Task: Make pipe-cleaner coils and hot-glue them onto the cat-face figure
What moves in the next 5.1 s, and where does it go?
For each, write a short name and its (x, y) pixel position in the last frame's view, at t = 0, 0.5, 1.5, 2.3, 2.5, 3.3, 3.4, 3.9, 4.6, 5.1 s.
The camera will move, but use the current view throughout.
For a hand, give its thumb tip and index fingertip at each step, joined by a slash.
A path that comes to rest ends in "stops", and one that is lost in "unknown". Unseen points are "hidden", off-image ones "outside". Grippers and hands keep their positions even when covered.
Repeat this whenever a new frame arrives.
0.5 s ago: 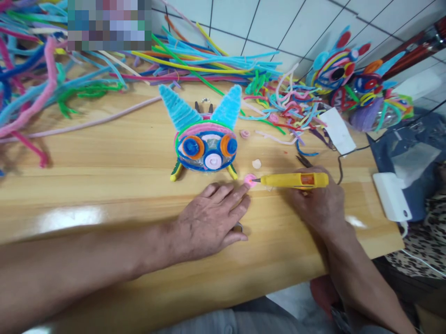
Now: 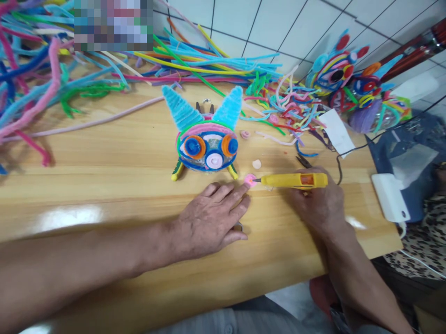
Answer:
yellow hot glue gun: (298, 181) (298, 182) (344, 173) (370, 182) stops
small cream pipe-cleaner coil: (256, 164) (256, 164) (256, 164) (256, 164) (256, 164) (260, 167) (262, 173) (252, 180) stops
right hand: (291, 184)/(292, 178) (290, 185)/(291, 178) (312, 178)/(317, 181) (368, 188)/(390, 189) (301, 179)/(301, 169) (261, 170)/(260, 166) (262, 177)/(260, 171) (253, 183)/(251, 180) (252, 183)/(253, 178) (251, 184)/(253, 176)

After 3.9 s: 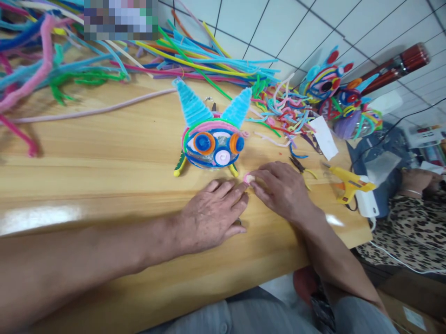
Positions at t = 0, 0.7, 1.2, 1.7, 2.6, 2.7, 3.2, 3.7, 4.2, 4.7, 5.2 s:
pink pipe-cleaner coil: (247, 179) (249, 178) (249, 180) (247, 179) (242, 195) (242, 195) (245, 196) (247, 199) stops
small cream pipe-cleaner coil: (251, 178) (252, 176) (252, 177) (251, 178) (249, 189) (249, 191) (247, 200) (249, 203) stops
left hand: (245, 226)/(245, 196) (245, 225)/(245, 197) (245, 224)/(245, 196) (244, 225)/(244, 198) (262, 209)/(248, 202) (262, 206)/(247, 203) (264, 203)/(252, 205) (267, 207)/(252, 207) (266, 207)/(243, 208) stops
right hand: (252, 181)/(250, 178) (251, 180)/(252, 176) (250, 182)/(252, 174) (252, 181)/(249, 178) (249, 201)/(247, 195) (247, 202)/(247, 195) (243, 205)/(248, 191) (245, 203)/(245, 194) stops

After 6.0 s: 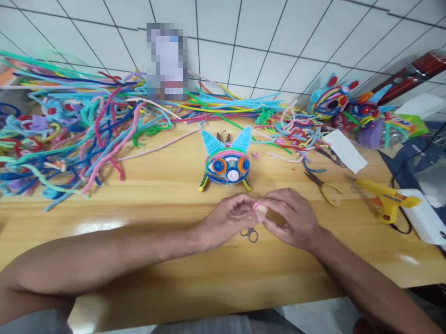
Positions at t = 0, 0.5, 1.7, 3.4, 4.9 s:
yellow hot glue gun: (390, 197) (390, 197) (390, 197) (394, 161) (323, 148)
pink pipe-cleaner coil: (259, 208) (258, 190) stops
small cream pipe-cleaner coil: (261, 211) (261, 191) stops
left hand: (269, 217)/(258, 211) (265, 219)/(259, 218) (262, 227)/(257, 230) (231, 194)/(216, 143) (230, 190)/(223, 151)
right hand: (261, 210)/(258, 203) (261, 195)/(258, 188) (260, 192)/(256, 190) (336, 164)/(350, 163) (295, 153)/(299, 140)

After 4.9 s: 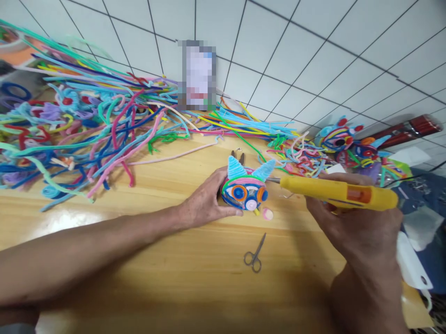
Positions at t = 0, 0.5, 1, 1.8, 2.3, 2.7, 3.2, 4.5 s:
yellow hot glue gun: (343, 194) (359, 194) (353, 192) (343, 188) (325, 193) (317, 192) stops
right hand: (314, 191)/(319, 180) (323, 194)/(334, 189) unknown

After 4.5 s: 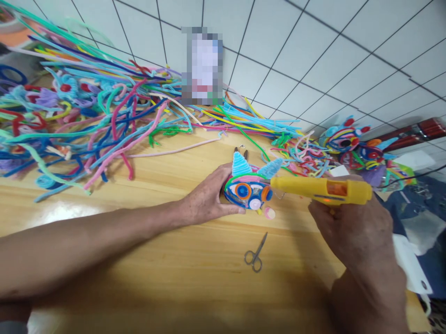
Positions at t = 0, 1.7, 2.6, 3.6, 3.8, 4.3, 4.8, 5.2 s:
yellow hot glue gun: (325, 190) (428, 196) (396, 258) (389, 253) stops
pink pipe-cleaner coil: (270, 213) (270, 213) (270, 213) (293, 211) (274, 192) (258, 183) stops
small cream pipe-cleaner coil: (271, 213) (271, 213) (271, 213) (296, 210) (278, 192) (260, 182) stops
left hand: (246, 213)/(247, 171) (246, 211)/(245, 173) (250, 211)/(238, 173) (245, 210)/(240, 176) (243, 209)/(240, 174) (246, 211)/(242, 176) stops
right hand: (320, 195)/(318, 187) (362, 199)/(360, 201) (382, 261)/(408, 266) (291, 213)/(295, 209) (275, 196)/(280, 191) (259, 186)/(262, 180) (260, 184)/(257, 181) (260, 182)/(258, 180)

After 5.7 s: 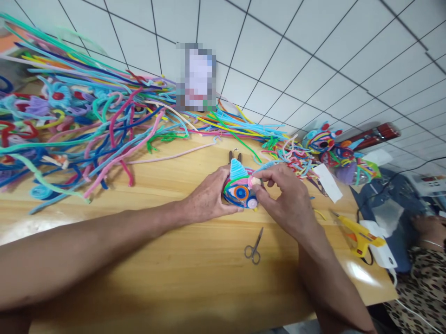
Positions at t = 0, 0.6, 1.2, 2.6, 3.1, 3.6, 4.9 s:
right hand: (255, 183)/(253, 182) (255, 182)/(255, 181) (292, 173)/(289, 169) (256, 182)/(252, 180) (257, 183)/(252, 182) (256, 183)/(255, 183) (267, 187)/(266, 188)

